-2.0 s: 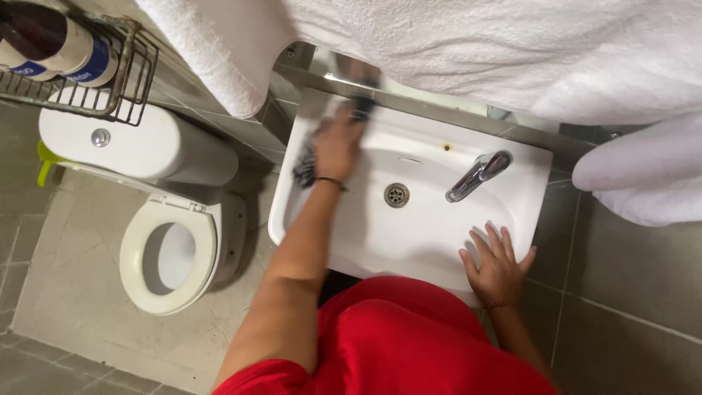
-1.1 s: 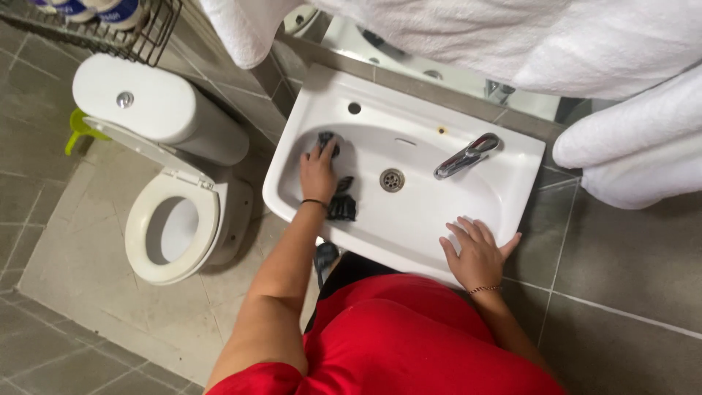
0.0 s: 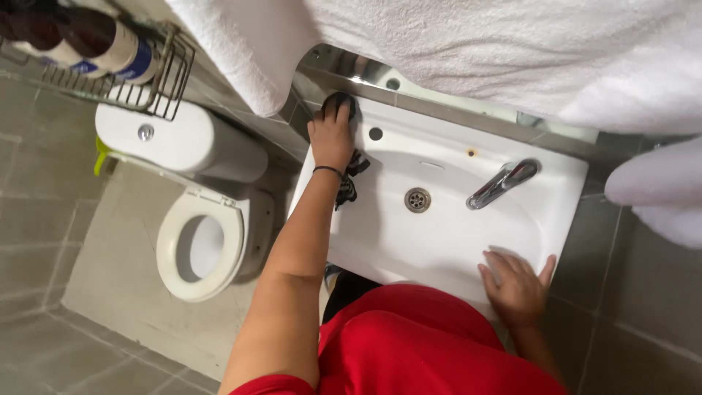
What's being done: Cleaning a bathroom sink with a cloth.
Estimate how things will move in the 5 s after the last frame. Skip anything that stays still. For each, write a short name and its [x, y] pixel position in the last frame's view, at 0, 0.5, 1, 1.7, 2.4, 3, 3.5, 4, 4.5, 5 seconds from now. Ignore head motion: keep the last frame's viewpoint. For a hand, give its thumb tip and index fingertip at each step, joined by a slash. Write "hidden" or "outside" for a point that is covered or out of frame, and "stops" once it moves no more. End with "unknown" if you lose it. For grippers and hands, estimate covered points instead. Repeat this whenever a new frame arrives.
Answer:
dark striped cloth: [344, 143] [360, 189] [358, 144] [424, 161] [383, 154] [421, 152] [387, 150] [366, 143] [412, 155] [420, 156]
left hand: [348, 126]/[346, 101] [359, 187]/[366, 162] [305, 202]/[324, 176] [300, 212]/[325, 180] [300, 204]/[323, 177] stops
right hand: [482, 267]/[486, 256] [346, 202]/[376, 169] [359, 156]/[347, 122] [429, 153]/[448, 138] [374, 167]/[381, 138] [414, 154]/[431, 134] [380, 158]/[390, 130] [361, 149]/[372, 123] [417, 148]/[442, 136] [428, 148]/[452, 141]

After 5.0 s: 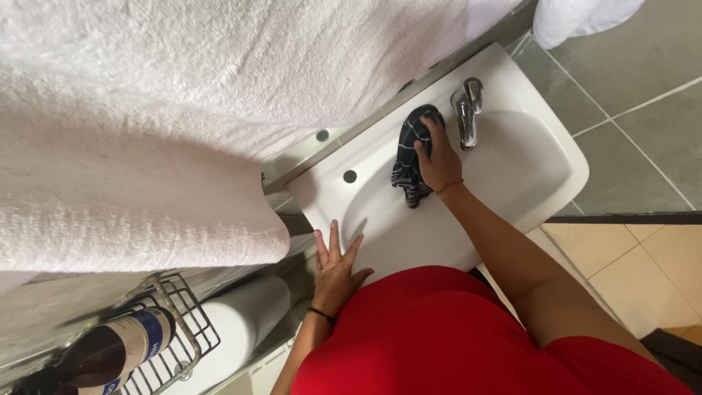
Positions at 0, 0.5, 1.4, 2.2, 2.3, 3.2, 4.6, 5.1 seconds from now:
dark striped cloth: [415, 151] [392, 159] [424, 156] [387, 192] [392, 188] [402, 148] [358, 207] [402, 248]
left hand: [372, 276]/[363, 239] [372, 276]/[363, 239] [373, 276]/[366, 240] [373, 277]/[364, 239] [373, 278]/[364, 241] [371, 277]/[362, 239] [370, 267]/[340, 221] [368, 261]/[345, 221]
right hand: [415, 141]/[424, 118] [386, 157]/[383, 132] [419, 147]/[454, 128] [387, 187]/[399, 172] [392, 180]/[403, 167] [389, 168]/[393, 142] [351, 238]/[337, 212] [405, 275]/[397, 254]

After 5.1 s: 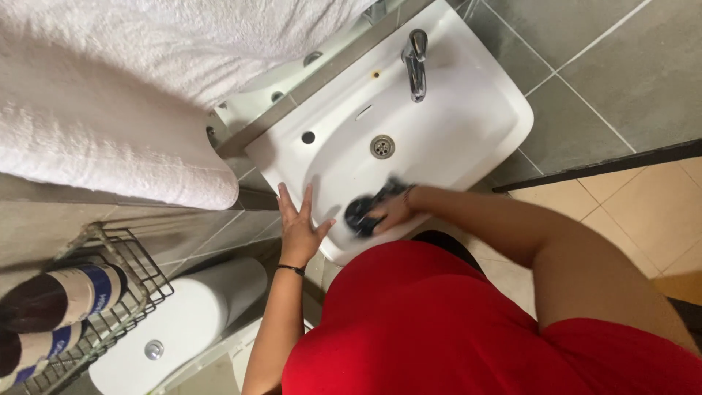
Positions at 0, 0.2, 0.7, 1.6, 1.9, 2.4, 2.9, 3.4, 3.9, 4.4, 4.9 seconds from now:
dark striped cloth: [371, 210] [450, 125] [449, 157] [447, 56] [449, 60] [462, 52] [417, 181] [473, 124] [478, 112] [439, 39] [441, 147]
left hand: [336, 223]/[310, 184] [332, 221]/[309, 187] [324, 218]/[311, 197] [331, 232]/[325, 215] [333, 232]/[326, 214] [339, 216]/[324, 204] [361, 208]/[359, 203] [358, 206]/[355, 200] [362, 208]/[353, 204] [372, 212]/[361, 213] [459, 148]/[411, 141]
right hand: [374, 234]/[368, 219] [435, 157]/[431, 125] [455, 168]/[443, 152] [455, 82]/[447, 58] [454, 79]/[447, 54] [465, 80]/[461, 52] [391, 204]/[395, 201] [430, 157]/[437, 148] [476, 144]/[487, 134] [435, 59]/[427, 30] [456, 152]/[439, 150]

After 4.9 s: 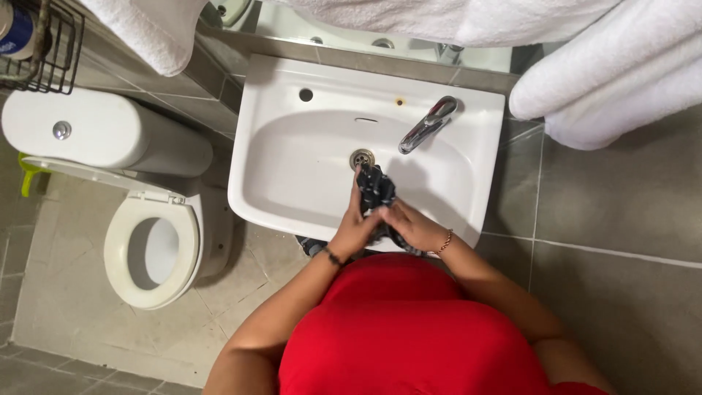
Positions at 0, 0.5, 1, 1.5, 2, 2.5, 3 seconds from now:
dark striped cloth: [377, 195] [373, 99] [277, 94] [268, 110] [276, 114] [316, 108] [363, 114]
left hand: [384, 209]/[358, 167] [402, 112]/[400, 68] [303, 93]/[268, 66] [292, 100]/[266, 85] [292, 116]/[259, 86] [318, 114]/[305, 80] [363, 124]/[362, 86]
right hand: [384, 210]/[380, 196] [428, 226]/[428, 205] [447, 218]/[447, 208] [449, 216]/[448, 208] stops

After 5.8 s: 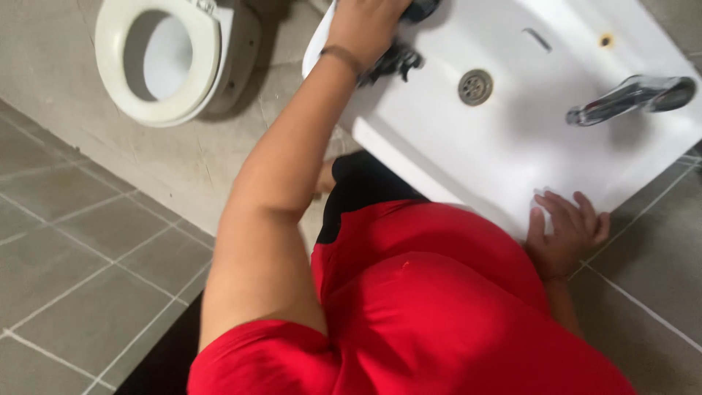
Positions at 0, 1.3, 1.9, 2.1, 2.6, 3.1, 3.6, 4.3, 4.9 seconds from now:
dark striped cloth: hidden outside [406, 73] [424, 74] [415, 121] [365, 111] outside [538, 27] [509, 27]
right hand: [540, 210]/[537, 204] [537, 217]/[539, 214] [372, 76]/[406, 46] [373, 88]/[407, 58] [380, 129]/[402, 104] [375, 123]/[382, 104] [456, 32]/outside [501, 31]/[536, 25] [473, 52]/[506, 26]

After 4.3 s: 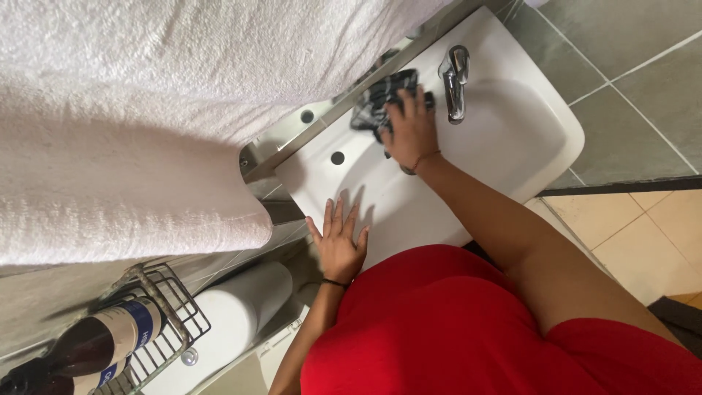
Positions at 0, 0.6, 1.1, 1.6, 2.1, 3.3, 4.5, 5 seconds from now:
dark striped cloth: [392, 106] [384, 122] [397, 102] [400, 97] [394, 103] [351, 151] [342, 178] [374, 129]
right hand: [386, 129]/[390, 107] [391, 146]/[382, 124] [402, 123]/[400, 90] [393, 116]/[406, 73] [389, 128]/[395, 86] [363, 173]/[343, 148] [369, 185]/[337, 169] [378, 160]/[373, 119]

